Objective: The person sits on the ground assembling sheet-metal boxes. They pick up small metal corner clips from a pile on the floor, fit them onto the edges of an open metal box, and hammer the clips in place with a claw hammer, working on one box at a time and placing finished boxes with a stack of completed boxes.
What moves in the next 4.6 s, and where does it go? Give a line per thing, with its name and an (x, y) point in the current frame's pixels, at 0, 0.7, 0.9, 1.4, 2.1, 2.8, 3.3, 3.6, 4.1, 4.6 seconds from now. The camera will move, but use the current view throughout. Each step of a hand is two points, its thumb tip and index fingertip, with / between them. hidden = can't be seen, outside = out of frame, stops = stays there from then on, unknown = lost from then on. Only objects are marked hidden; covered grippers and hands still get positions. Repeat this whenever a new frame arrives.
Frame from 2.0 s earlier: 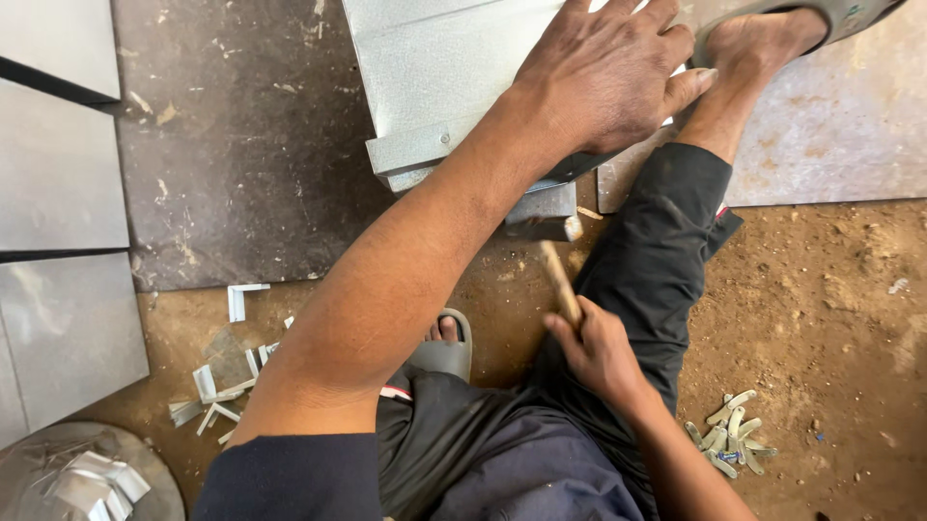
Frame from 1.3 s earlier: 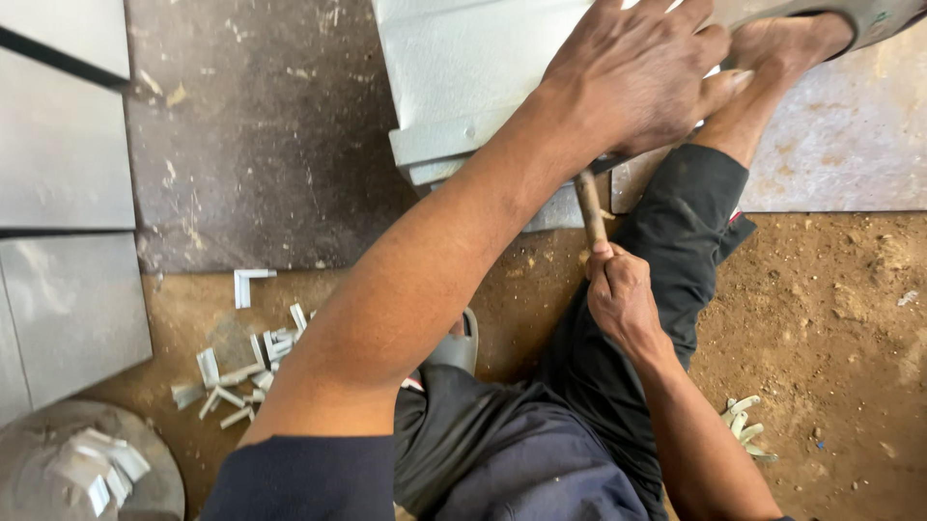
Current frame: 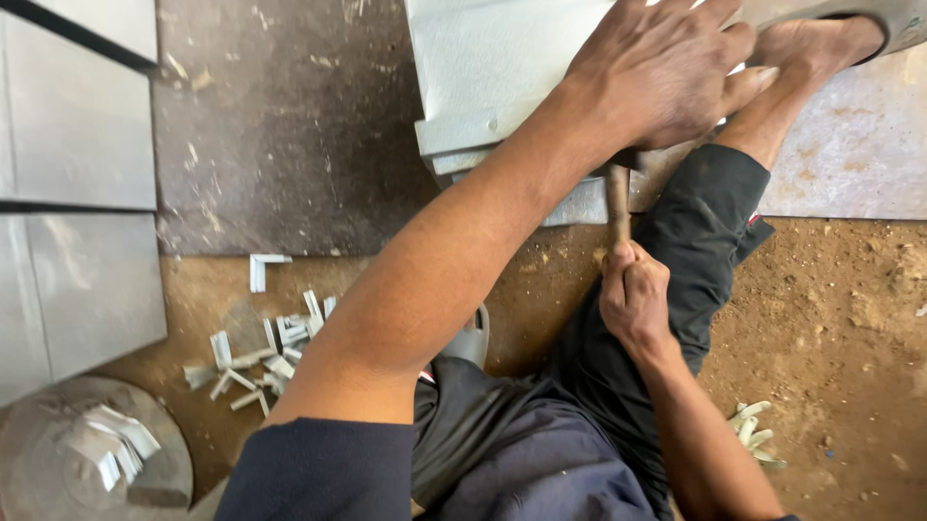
wooden-handled hammer: (618, 210) (621, 211) (640, 209) (616, 209) (557, 301) (536, 293) stops
open sheet-metal box: (514, 69) (506, 79) (511, 73) (512, 66) (522, 38) (522, 27) (522, 19) (522, 14) (690, 69) (715, 84)
right hand: (620, 240)/(613, 266) (618, 238)/(614, 262) (626, 240)/(617, 263) (614, 243)/(606, 267) (566, 315)/(569, 359) (617, 156)/(630, 144) unknown

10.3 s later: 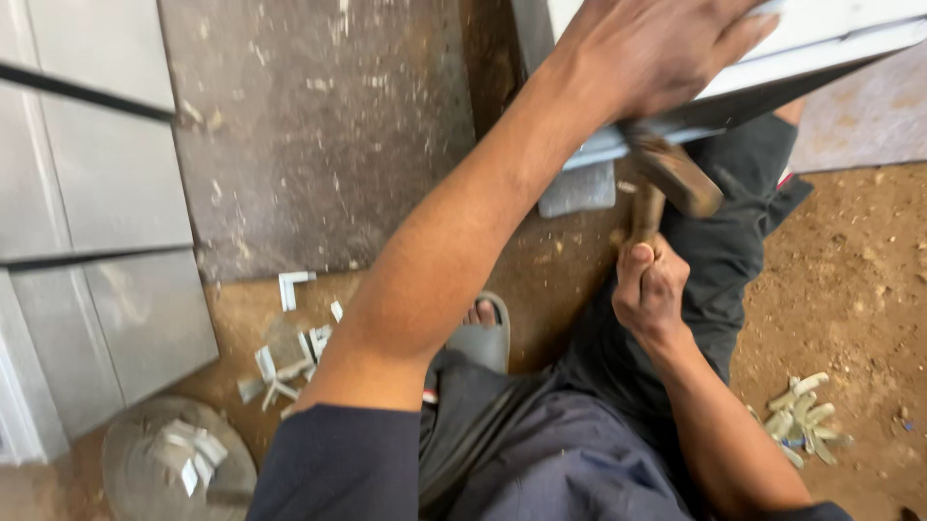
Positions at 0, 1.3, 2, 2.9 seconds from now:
wooden-handled hammer: (650, 217) (567, 281) (577, 287) (563, 252)
open sheet-metal box: (710, 51) (303, 82) (223, 151) (223, 151)
L-shaped metal corner clip: (291, 285) (291, 285) (291, 285) (476, 266)
left hand: (753, 18)/(742, 6) (236, 155)/(197, 89) (213, 275)/(198, 282) (464, 272)/(460, 256)
right hand: (629, 227)/(620, 245) (555, 303)/(579, 319) (570, 309)/(594, 321) (488, 270)/(483, 258)

